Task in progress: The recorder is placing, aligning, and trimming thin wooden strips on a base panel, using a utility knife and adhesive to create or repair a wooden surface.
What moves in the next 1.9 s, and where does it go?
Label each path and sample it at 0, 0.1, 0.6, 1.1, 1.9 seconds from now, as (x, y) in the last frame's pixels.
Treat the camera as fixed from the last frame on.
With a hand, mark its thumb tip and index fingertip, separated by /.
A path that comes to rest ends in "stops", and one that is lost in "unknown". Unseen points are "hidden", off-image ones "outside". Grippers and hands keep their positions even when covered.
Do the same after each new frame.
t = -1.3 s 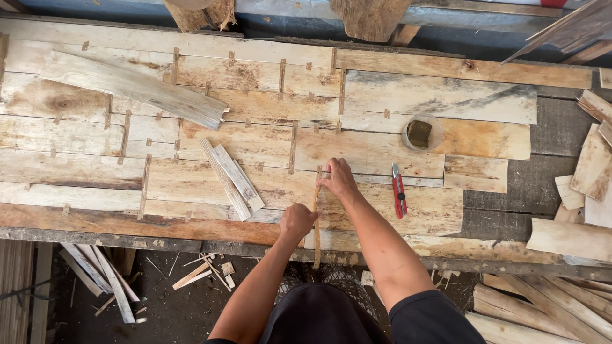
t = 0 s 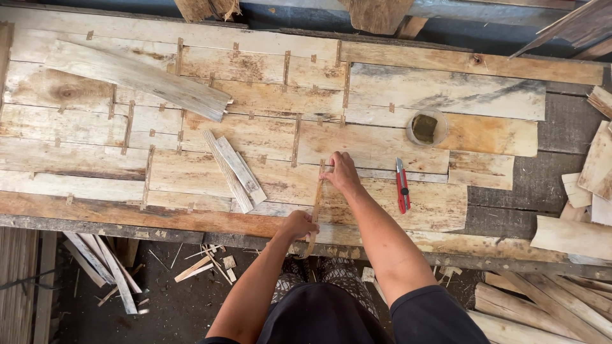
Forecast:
left hand: (318, 227)/(314, 229) (320, 230)/(317, 227) (320, 244)/(314, 246) stops

